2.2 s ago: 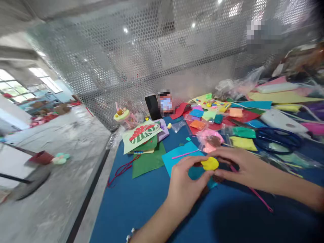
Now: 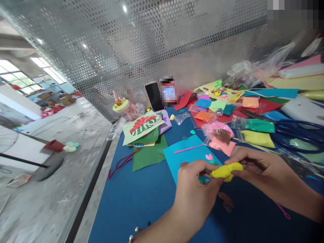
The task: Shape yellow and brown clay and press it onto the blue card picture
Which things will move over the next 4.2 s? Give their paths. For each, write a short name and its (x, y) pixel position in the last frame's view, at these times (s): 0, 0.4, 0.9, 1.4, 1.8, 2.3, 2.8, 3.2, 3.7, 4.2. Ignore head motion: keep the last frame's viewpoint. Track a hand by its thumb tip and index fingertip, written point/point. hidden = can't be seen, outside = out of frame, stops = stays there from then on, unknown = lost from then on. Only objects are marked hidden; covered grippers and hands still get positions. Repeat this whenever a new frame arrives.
large yellow clay lump: (227, 171) (223, 164) (219, 160) (222, 170) (228, 177) (234, 182) (234, 173) (223, 178) (233, 181) (226, 177)
left hand: (222, 175)/(226, 178) (216, 170)/(217, 175) (214, 165)/(219, 162) (232, 177)/(222, 177) (238, 180)/(234, 184) (240, 190)/(225, 200) (226, 174)/(225, 198) (235, 187)/(212, 187) (242, 189)/(225, 201) (232, 181)/(229, 180)
right hand: (227, 168)/(228, 170) (227, 162)/(227, 158) (227, 173)/(223, 167) (227, 193)/(222, 160) (229, 181)/(222, 170) (241, 207)/(226, 183) (231, 171)/(234, 177) (232, 180)/(218, 183) (229, 196)/(234, 196) (233, 192)/(219, 186)

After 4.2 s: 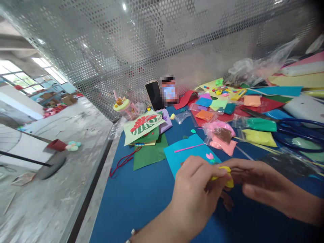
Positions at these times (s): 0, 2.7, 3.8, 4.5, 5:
large yellow clay lump: (226, 176) (226, 196) (157, 164) (163, 164) (160, 181)
left hand: (232, 180)/(229, 180) (224, 188)/(226, 210) (160, 158)/(160, 159) (167, 160)/(165, 160) (169, 162)/(169, 188)
right hand: (233, 191)/(219, 185) (234, 227)/(218, 190) (165, 105)/(160, 104) unknown

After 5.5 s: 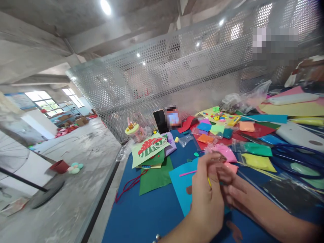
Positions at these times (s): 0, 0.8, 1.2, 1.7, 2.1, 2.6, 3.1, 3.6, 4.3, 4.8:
large yellow clay lump: (209, 182) (217, 180) (214, 179) (215, 176) (216, 172) (206, 167) (219, 177) (215, 177) (211, 171) (206, 167)
left hand: (214, 165)/(222, 159) (217, 170)/(208, 188) (214, 170)/(211, 169) (242, 197)/(217, 162) (221, 174)/(219, 177) (197, 156)/(198, 161) (234, 188)/(216, 159) (223, 187)/(218, 174) (206, 160)/(202, 165) (201, 162)/(189, 151)
right hand: (223, 186)/(204, 177) (217, 185)/(220, 190) (214, 180)/(217, 187) (216, 180)/(212, 176) (216, 177)/(214, 178) (215, 177)/(216, 179) (220, 173)/(213, 174) (215, 182)/(213, 180) (216, 178)/(216, 182) (214, 175)/(212, 177)

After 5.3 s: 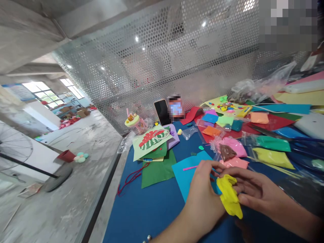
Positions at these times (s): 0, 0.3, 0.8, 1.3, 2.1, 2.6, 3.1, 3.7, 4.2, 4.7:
large yellow clay lump: (229, 195) (224, 181) (232, 187) (223, 178) (226, 177) (214, 171) (231, 180) (230, 176) (223, 172) (228, 186)
left hand: (243, 194)/(228, 172) (237, 197)/(225, 165) (234, 184)/(229, 173) (222, 174)/(223, 168) (228, 176)/(227, 170) (202, 155)/(201, 153) (246, 194)/(242, 183) (234, 187)/(235, 166) (224, 176)/(224, 168) (191, 154)/(191, 152)
right hand: (234, 195)/(220, 178) (239, 191)/(218, 167) (225, 184)/(219, 176) (224, 184)/(217, 172) (225, 183)/(226, 182) (224, 182)/(225, 186) (227, 174)/(219, 173) (228, 176)/(219, 172) (226, 176)/(222, 170) (224, 187)/(224, 184)

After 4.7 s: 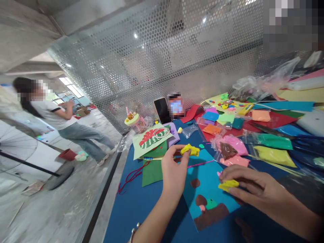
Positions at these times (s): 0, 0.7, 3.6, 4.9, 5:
large yellow clay lump: (228, 185) (234, 178) (250, 196) (232, 175) (232, 174)
left hand: (191, 152)/(191, 151) (236, 186)/(233, 178) (240, 193)/(241, 201) (235, 183)/(231, 172) (232, 182)/(228, 175)
right hand: (224, 186)/(224, 182) (229, 181)/(233, 180) (234, 185)/(214, 173) (227, 176)/(216, 173) (226, 176)/(218, 171)

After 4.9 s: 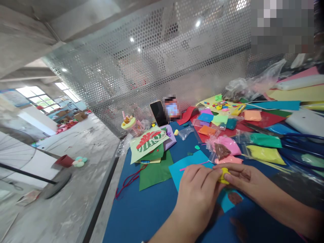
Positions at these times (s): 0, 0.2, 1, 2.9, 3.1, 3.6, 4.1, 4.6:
large yellow clay lump: (224, 176) (224, 175) (232, 179) (295, 205) (295, 205) (295, 205) hidden hidden
small yellow clay piece: hidden hidden hidden hidden hidden (206, 170) (201, 185) (206, 192)
left hand: (227, 184)/(224, 172) (224, 183)/(222, 176) (227, 186)/(220, 182) (253, 170)/(237, 127) (216, 162)/(210, 135) (208, 173)/(208, 166) (201, 187)/(204, 187) (201, 196)/(204, 196)
right hand: (220, 177)/(211, 174) (219, 177)/(212, 173) (222, 183)/(220, 177) unknown

